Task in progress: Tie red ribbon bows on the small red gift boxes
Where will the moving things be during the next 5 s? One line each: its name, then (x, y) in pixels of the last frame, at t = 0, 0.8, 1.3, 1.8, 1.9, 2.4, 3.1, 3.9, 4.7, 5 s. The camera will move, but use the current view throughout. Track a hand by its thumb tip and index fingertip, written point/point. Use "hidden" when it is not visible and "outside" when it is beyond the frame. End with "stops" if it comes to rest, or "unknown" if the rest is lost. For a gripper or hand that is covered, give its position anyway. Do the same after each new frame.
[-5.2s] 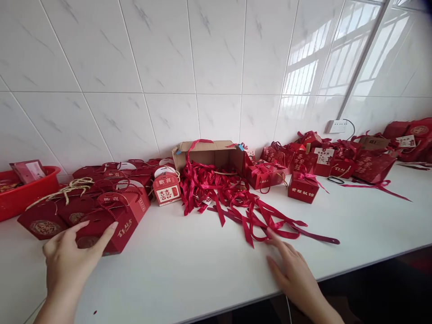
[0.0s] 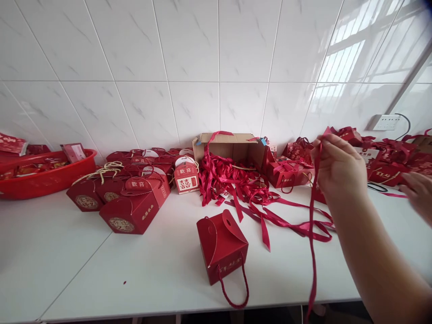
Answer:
small red gift box with cord handle: (223, 247) (233, 251) (232, 257) (228, 262) (228, 262) (226, 259) (225, 270) (231, 256) stops
red satin ribbon: (313, 212) (279, 266) (279, 267) (269, 262) (267, 264) (254, 255) (235, 263) (206, 231) (243, 231) (245, 230)
right hand: (321, 144)/(329, 138) (239, 221)/(240, 215) (240, 227)/(237, 220) (227, 225)/(225, 224) (225, 225)/(229, 227) (338, 147)/(331, 165) (213, 231)/(223, 247) (253, 216)/(244, 212) (278, 230)/(282, 232) (255, 249)/(254, 261)

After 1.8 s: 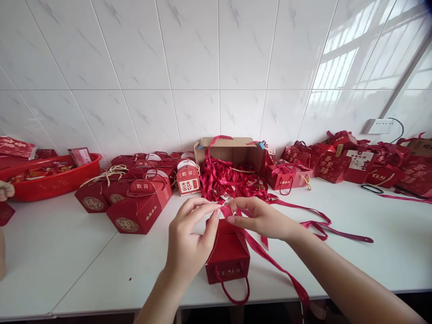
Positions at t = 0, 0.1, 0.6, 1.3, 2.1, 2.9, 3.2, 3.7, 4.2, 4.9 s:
small red gift box with cord handle: (228, 253) (228, 253) (226, 252) (226, 261) (231, 247) (231, 247) (231, 247) (229, 236) (241, 251) (241, 251)
red satin ribbon: (266, 255) (264, 256) (251, 245) (235, 257) (207, 231) (243, 229) (245, 229) (245, 221) (241, 221) (241, 220)
left hand: (217, 213)/(222, 211) (216, 219)/(219, 212) (207, 231)/(206, 233) (201, 231)/(197, 230) (165, 243)/(161, 253) (202, 252)/(197, 263) (208, 266)/(210, 267) (207, 230)/(211, 218) (214, 250)/(212, 234) (183, 228)/(190, 239)
right hand: (227, 221)/(226, 221) (225, 221)/(229, 223) (317, 150)/(310, 165) (214, 229)/(224, 242) (252, 214)/(243, 210) (276, 228)/(279, 230) (254, 246)/(253, 258) (266, 221)/(263, 219) (276, 214)/(268, 210) (288, 210)/(284, 205)

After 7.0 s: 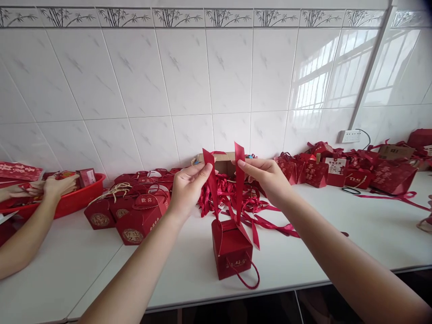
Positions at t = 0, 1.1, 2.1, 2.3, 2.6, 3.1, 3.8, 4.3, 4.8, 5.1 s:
red satin ribbon: (239, 189) (227, 181) (225, 192) (227, 206) (227, 235) (227, 234) (227, 236) (226, 234) (235, 220) (232, 223)
left hand: (212, 165)/(214, 163) (231, 178)/(211, 175) (207, 179)/(197, 159) (185, 200)/(167, 173) (166, 243)/(165, 221) (217, 239)/(211, 233) (222, 239)/(200, 246) (216, 237)/(208, 232) (224, 220)/(216, 212) (225, 220)/(212, 205)
right hand: (239, 163)/(232, 171) (233, 179)/(225, 176) (241, 189)/(231, 188) (269, 198)/(270, 206) (289, 231)/(295, 239) (238, 226)/(245, 233) (238, 232)/(253, 243) (250, 226)/(256, 243) (243, 222)/(243, 229) (229, 229)/(228, 233)

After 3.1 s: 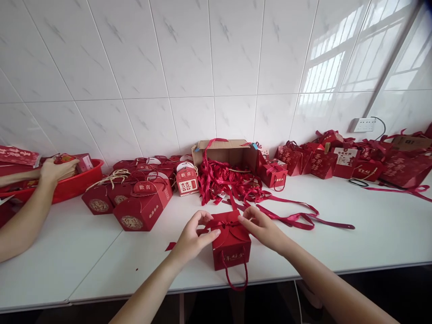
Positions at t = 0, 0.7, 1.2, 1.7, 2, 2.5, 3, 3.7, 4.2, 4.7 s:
red satin ribbon: (227, 224) (228, 226) (227, 225) (237, 210) (234, 213) (229, 218) (226, 219) (229, 215) (225, 215) (228, 217)
left hand: (217, 229)/(211, 222) (222, 229)/(199, 236) (215, 226)/(208, 221) (225, 210)/(216, 202) (226, 210)/(212, 194) (217, 222)/(212, 228) (239, 203)/(236, 218) (223, 222)/(223, 215) (221, 225)/(221, 226) (218, 225)/(223, 227)
right hand: (239, 217)/(247, 223) (239, 222)/(255, 233) (253, 217)/(258, 234) (246, 213)/(245, 220) (230, 220)/(229, 223) (229, 217)/(229, 226) (227, 225)/(228, 232) (226, 220)/(230, 235) (226, 217)/(228, 219) (232, 223)/(226, 217)

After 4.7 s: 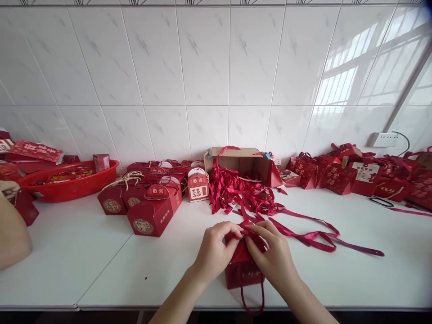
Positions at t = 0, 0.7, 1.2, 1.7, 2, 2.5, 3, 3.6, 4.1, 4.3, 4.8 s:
small red gift box with cord handle: (244, 263) (244, 263) (240, 266) (241, 270) (242, 271) (241, 270) (241, 268) (241, 269) (241, 269) stops
red satin ribbon: (244, 229) (245, 234) (242, 234) (243, 242) (242, 247) (241, 245) (240, 254) (240, 252) stops
left hand: (234, 238)/(240, 240) (243, 233)/(240, 236) (236, 238)/(237, 235) (236, 237)/(238, 241) (236, 238)/(240, 241) (227, 234)/(232, 238) (230, 246)/(229, 243) (239, 248)/(236, 253) (231, 250)/(232, 246) (237, 247)/(236, 251) (235, 241)/(227, 248)
right hand: (249, 237)/(242, 229) (247, 236)/(247, 245) (244, 239)/(239, 244) (258, 254)/(247, 237) (240, 230)/(236, 222) (258, 243)/(233, 246) (254, 254)/(232, 257) (255, 254)/(233, 261) (254, 256)/(232, 260) stops

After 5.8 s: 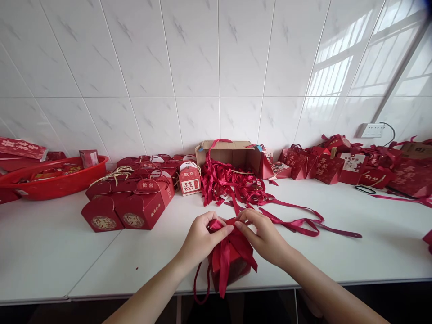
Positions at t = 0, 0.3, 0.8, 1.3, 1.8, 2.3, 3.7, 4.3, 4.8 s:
small red gift box with cord handle: (232, 257) (232, 256) (232, 259) (234, 260) (236, 256) (234, 258) (233, 261) (297, 209) (346, 176)
red satin ribbon: (231, 230) (232, 235) (232, 236) (235, 234) (236, 235) (235, 241) (232, 244) (301, 192) (349, 165)
left hand: (233, 226)/(224, 232) (233, 231)/(225, 233) (234, 234)/(224, 235) (235, 233)/(228, 234) (234, 235)/(228, 236) (237, 239)/(230, 237) (188, 227)/(197, 222) (202, 245)/(199, 238) (199, 244)/(197, 240)
right hand: (238, 221)/(241, 230) (241, 219)/(243, 229) (237, 226)/(246, 234) (240, 223)/(246, 231) (242, 222)/(248, 233) (240, 233)/(246, 236) (253, 306)/(254, 223) (299, 219)/(330, 199) (308, 232)/(306, 222)

